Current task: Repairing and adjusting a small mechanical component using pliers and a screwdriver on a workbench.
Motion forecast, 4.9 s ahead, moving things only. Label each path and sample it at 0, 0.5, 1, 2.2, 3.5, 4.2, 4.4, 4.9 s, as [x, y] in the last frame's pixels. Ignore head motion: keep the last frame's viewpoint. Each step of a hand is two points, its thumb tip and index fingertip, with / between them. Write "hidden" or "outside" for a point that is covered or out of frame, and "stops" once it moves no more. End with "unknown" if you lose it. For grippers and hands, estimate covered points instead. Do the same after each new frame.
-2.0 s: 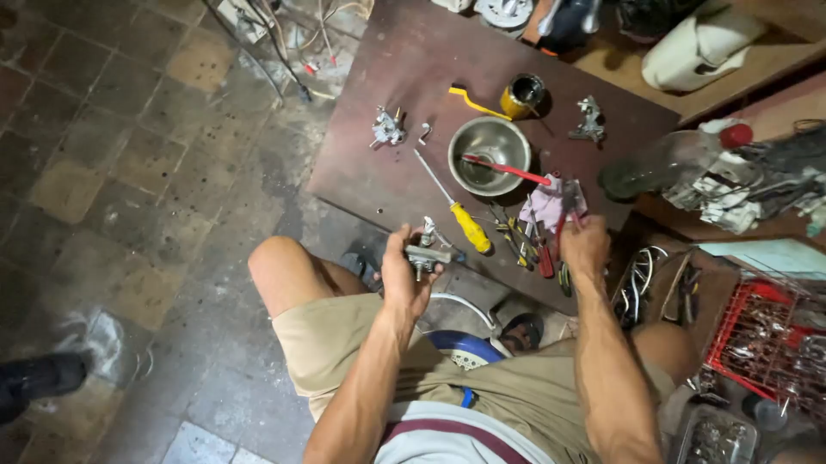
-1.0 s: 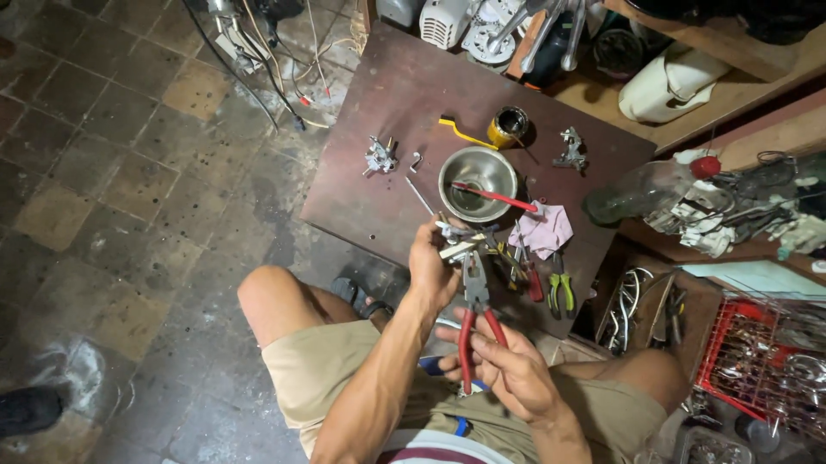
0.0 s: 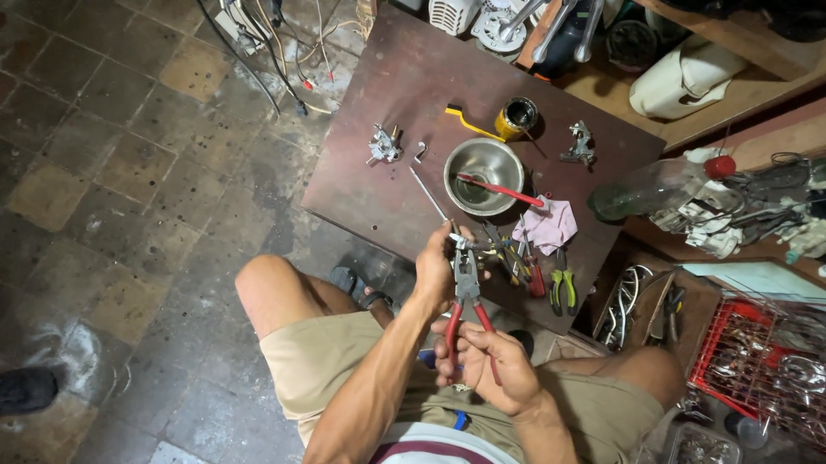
metal gas valve assembly with blue wire: [461, 247] [463, 260] [434, 251] [425, 244] [426, 256] stops
red-handled pliers: [469, 302] [465, 317] [488, 317] [574, 230] stops
red-handled screwdriver: [534, 271] [534, 271] [534, 271] [527, 255] [502, 297] [497, 292] [500, 297] [500, 283]
left hand: [447, 222]/[470, 241] [461, 229]/[479, 253] [423, 226]/[425, 227] [444, 249]/[430, 228] [459, 276]/[437, 249] [453, 282]/[438, 256] stops
right hand: [469, 331]/[433, 328] [458, 341]/[438, 353] [491, 345]/[464, 334] [515, 275]/[528, 259] [500, 302]/[489, 289] [494, 306]/[489, 290] [508, 299]/[497, 281] [501, 290]/[497, 282]

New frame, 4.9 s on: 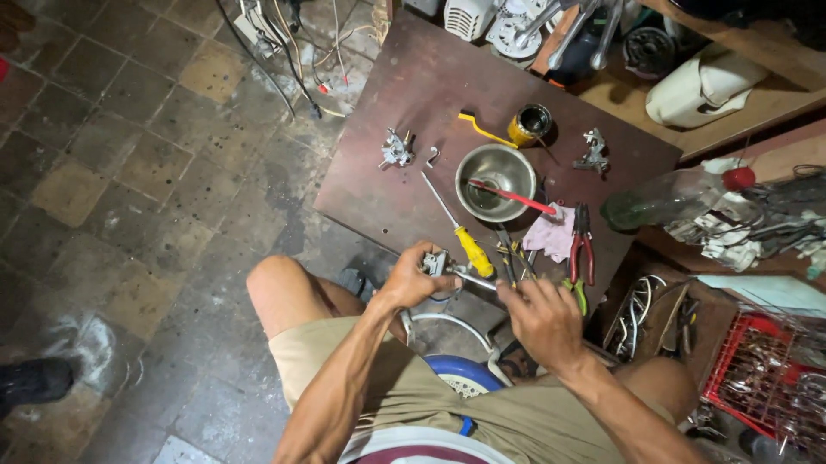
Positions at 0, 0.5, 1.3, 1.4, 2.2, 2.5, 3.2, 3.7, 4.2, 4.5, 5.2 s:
metal gas valve assembly with blue wire: [435, 264] [431, 255] [445, 261] [446, 261] [447, 257] [448, 258] [453, 261] [454, 263] [448, 260] [446, 257] [431, 251]
red-handled screwdriver: [506, 291] [503, 273] [529, 282] [529, 283] [531, 282] [536, 281] [542, 280] [543, 281] [550, 270] [549, 280] [553, 288]
left hand: [458, 287]/[444, 267] [453, 272]/[444, 256] [463, 277]/[455, 260] [463, 278]/[455, 260] [466, 275]/[458, 257] [465, 275]/[458, 258] [468, 275]/[461, 257] [467, 279]/[462, 260] [470, 283]/[462, 262] [473, 274]/[459, 256] [455, 267]/[442, 240]
right hand: [507, 297]/[503, 290] [497, 280]/[505, 271] [496, 283]/[504, 287] [495, 279]/[504, 286] [497, 282]/[497, 281] [490, 281]/[496, 278] [497, 277]/[501, 273] [492, 279]/[493, 272] [482, 275]/[489, 280] [495, 269]/[492, 264] [497, 240]/[498, 237]

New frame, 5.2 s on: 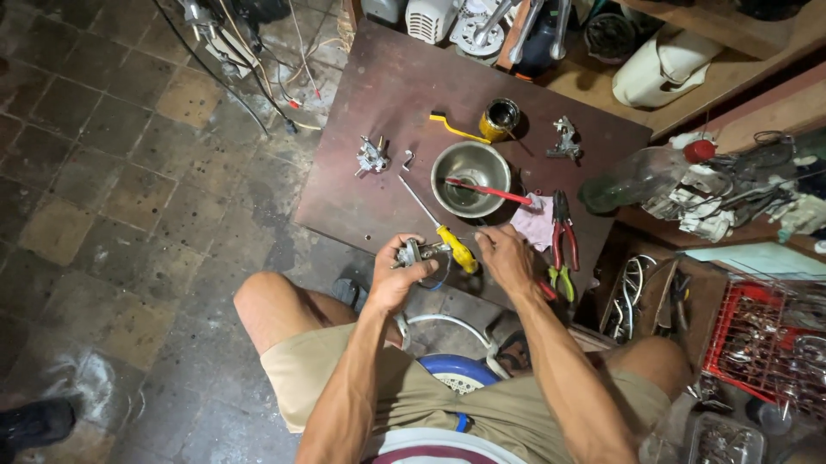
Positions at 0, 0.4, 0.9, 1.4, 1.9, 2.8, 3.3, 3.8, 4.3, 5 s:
metal gas valve assembly with blue wire: [412, 254] [407, 253] [418, 260] [436, 268] [447, 264] [418, 257] [430, 279] [445, 286] [452, 294] [445, 290]
red-handled screwdriver: [534, 278] [556, 264] [529, 276] [529, 276] [529, 276] [529, 264] stops
yellow and black pliers: [492, 242] [492, 242] [492, 242] [492, 242] [492, 242] [492, 242] [497, 250] [501, 298] [504, 305] [490, 312]
left hand: [436, 267]/[422, 242] [435, 266]/[418, 243] [441, 265]/[422, 249] [418, 266]/[433, 253] [438, 239]/[451, 232] [411, 242]/[406, 226] [421, 265]/[421, 253] [444, 282]/[443, 265] [450, 289]/[449, 271] [438, 284]/[445, 266]
right hand: [478, 237]/[480, 234] [514, 241]/[513, 220] [460, 256]/[450, 266] [476, 265]/[472, 255] [466, 264]/[461, 255] [523, 277]/[526, 268] [494, 274]/[507, 249] [511, 316]/[501, 285] [527, 310]/[510, 280] [487, 327]/[496, 302]

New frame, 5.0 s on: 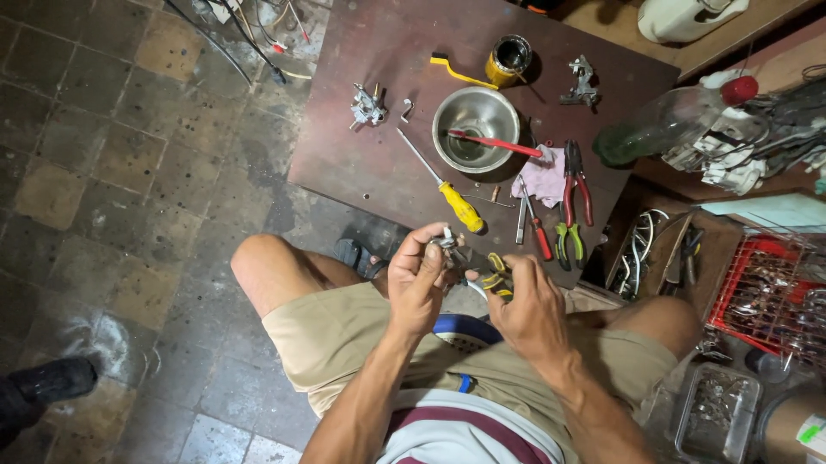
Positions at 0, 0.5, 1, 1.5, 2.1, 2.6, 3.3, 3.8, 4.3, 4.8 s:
metal gas valve assembly with blue wire: [447, 251] [456, 264] [463, 261] [470, 279] [452, 245] [452, 250] [474, 263] [450, 234] [457, 236] [452, 222]
yellow and black pliers: [494, 276] [504, 271] [519, 263] [537, 263] [495, 264] [484, 274] [535, 250] [510, 243] [509, 245] [532, 220]
left hand: [440, 244]/[447, 225] [445, 238]/[454, 244] [448, 231]/[459, 244] [477, 248]/[475, 266] [440, 226]/[444, 220] [441, 237]/[442, 229] [461, 230]/[469, 245] [437, 214]/[439, 210] [448, 211]/[449, 208] [435, 203]/[440, 203]
right hand: [491, 288]/[502, 262] [509, 272]/[504, 258] [529, 248]/[526, 241] [565, 233]/[549, 234] [482, 275]/[505, 229] [472, 280]/[497, 237] [544, 222]/[550, 218] [533, 233]/[520, 219] [515, 247]/[501, 229] [525, 234]/[537, 211]

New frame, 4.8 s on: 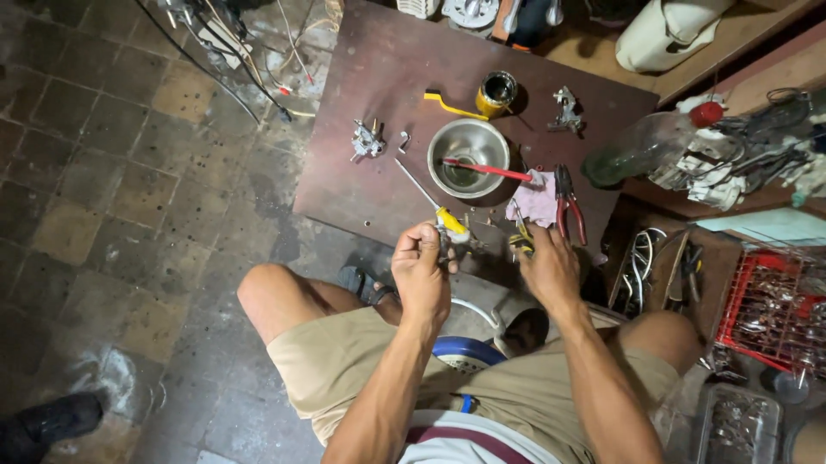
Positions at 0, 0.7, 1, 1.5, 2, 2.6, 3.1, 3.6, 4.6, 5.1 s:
small silver metal bracket: hidden hidden hidden hidden [415, 211] [420, 236] [407, 237] [418, 233] hidden hidden
left hand: [428, 227]/[432, 227] [436, 221]/[440, 216] [441, 223]/[439, 216] [431, 222]/[432, 219] [407, 209]/[410, 210] [415, 235]/[415, 234] [405, 233]/[403, 233] [417, 229]/[412, 230] [437, 253]/[446, 228] [437, 251]/[447, 228]
right hand: [517, 254]/[527, 232] [513, 235]/[537, 219] [459, 233]/[457, 224] [447, 239]/[445, 237] [478, 213]/[475, 209] [497, 231]/[503, 211] [462, 268]/[462, 261] [475, 253]/[475, 247] [471, 270]/[473, 255] [459, 292]/[460, 278]

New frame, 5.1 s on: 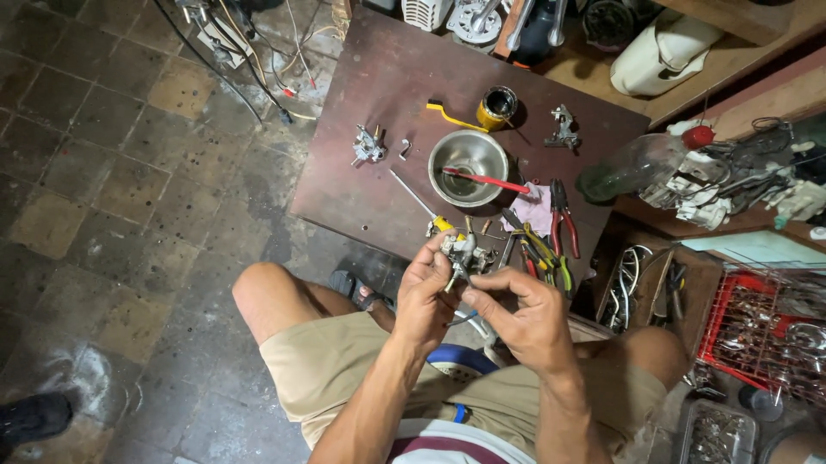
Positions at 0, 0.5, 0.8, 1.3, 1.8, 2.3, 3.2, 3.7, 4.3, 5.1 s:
metal gas valve assembly with blue wire: [462, 254] [446, 244] [452, 247] [457, 249] [420, 247] [434, 254] [437, 272] [438, 271] [416, 230] [382, 195]
yellow and black pliers: [533, 241] [533, 241] [533, 241] [533, 241] [533, 241] [535, 235] [484, 302] [487, 299] [498, 268] [528, 236]
left hand: [443, 253]/[452, 232] [419, 241]/[434, 218] [425, 245]/[435, 224] [437, 254]/[448, 226] [383, 239]/[408, 223] [448, 289]/[437, 226] [442, 304]/[470, 255] [436, 317]/[471, 267] [431, 262]/[431, 212] [396, 202]/[373, 181]
right hand: [466, 293]/[467, 280] [484, 294]/[487, 272] [465, 285]/[471, 270] [466, 296]/[472, 299] [535, 270]/[527, 253] [529, 246]/[539, 240] [484, 313]/[466, 289] [476, 306]/[465, 291] [484, 284]/[488, 284] [519, 248]/[542, 236]

